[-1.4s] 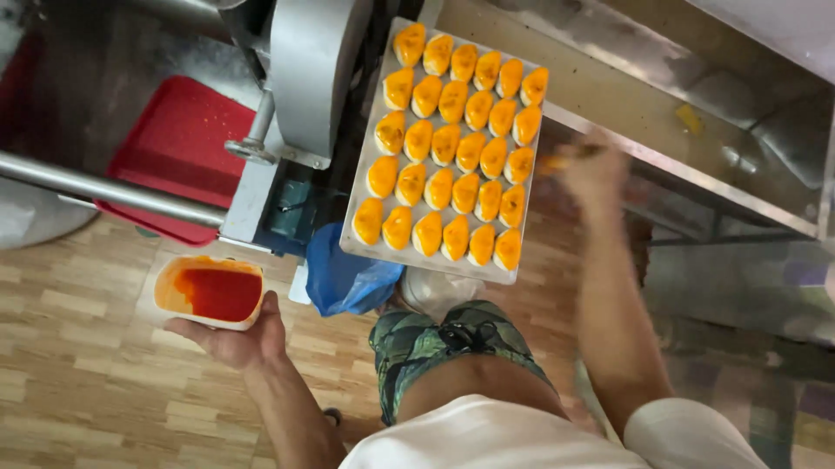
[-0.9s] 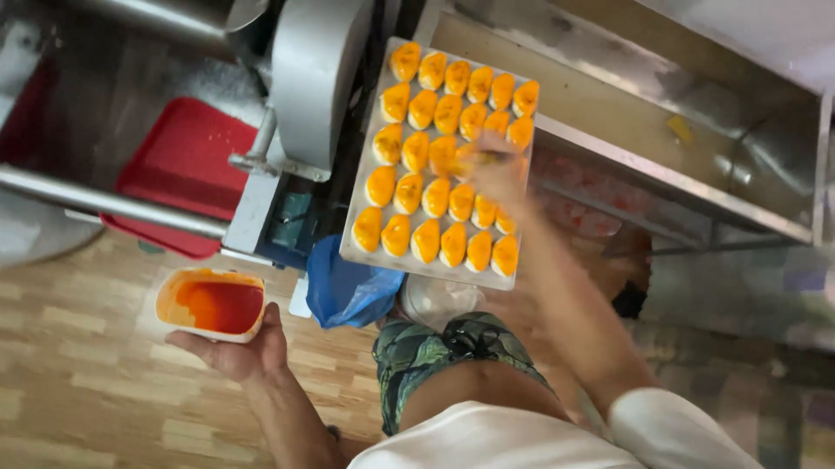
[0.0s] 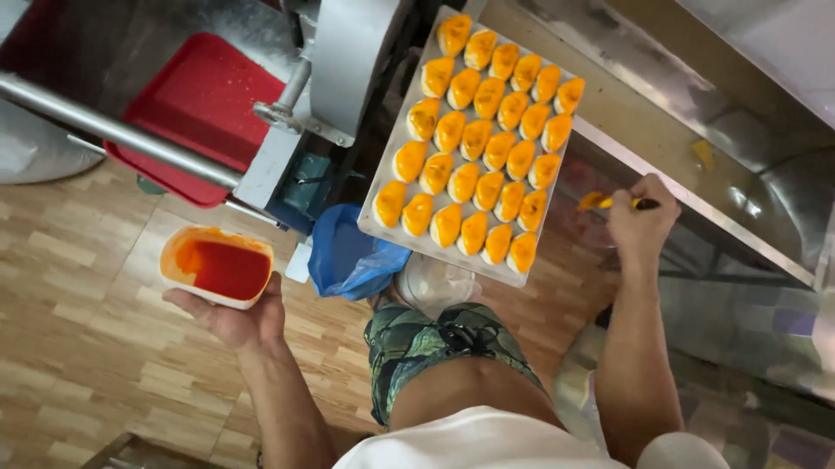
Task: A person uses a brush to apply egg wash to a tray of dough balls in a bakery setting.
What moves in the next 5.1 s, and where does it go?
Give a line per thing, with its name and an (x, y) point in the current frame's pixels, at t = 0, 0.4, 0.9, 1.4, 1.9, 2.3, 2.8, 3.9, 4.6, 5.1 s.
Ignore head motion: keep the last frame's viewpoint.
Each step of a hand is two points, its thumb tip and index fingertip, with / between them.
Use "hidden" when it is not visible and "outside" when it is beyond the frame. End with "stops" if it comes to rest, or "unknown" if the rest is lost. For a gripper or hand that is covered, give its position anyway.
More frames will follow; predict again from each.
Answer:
plastic tub of orange egg wash: (218, 267) (229, 273) (205, 275) (212, 267) (207, 275) (224, 261) (236, 250) (238, 243) (242, 260) (245, 250)
yellow and black pastry brush: (618, 202) (412, 163) (490, 209) (592, 211) (555, 171) (530, 167) (466, 188) (596, 214) (531, 173) (624, 250)
left hand: (167, 289)/(212, 250) (177, 293)/(221, 252) (164, 310)/(202, 251) (169, 298)/(209, 239) (167, 307)/(202, 246) (178, 294)/(220, 234) (196, 282)/(237, 224) (196, 260)/(241, 226) (196, 278)/(239, 252) (199, 278)/(250, 229)
right hand: (607, 191)/(614, 189) (414, 157)/(421, 159) (489, 210)/(488, 189) (590, 203)/(593, 211) (550, 165)/(559, 172) (530, 159)/(539, 167) (465, 179)/(471, 191) (588, 207)/(592, 208) (524, 167)/(525, 165) (612, 233)/(624, 227)

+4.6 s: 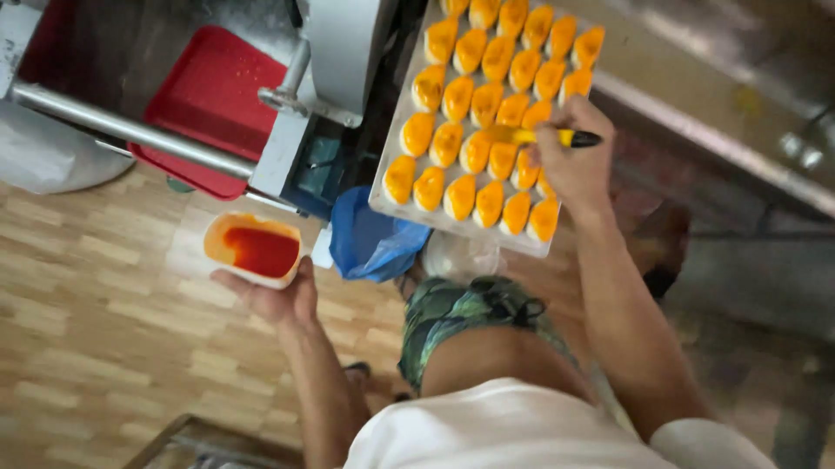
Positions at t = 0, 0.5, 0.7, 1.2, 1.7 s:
plastic tub of orange egg wash: (253, 248) (254, 237) (251, 240) (250, 241) (250, 215)
yellow and black pastry brush: (541, 137) (649, 213) (631, 215) (587, 220) (389, 220)
left hand: (210, 268)/(250, 241) (212, 267)/(258, 217) (214, 261)/(257, 226) (212, 262)/(252, 226) (212, 245)/(256, 198)
right hand: (533, 132)/(534, 129) (635, 196)/(647, 188) (517, 224)/(530, 198) (575, 222)/(579, 202) (384, 227)/(381, 215)

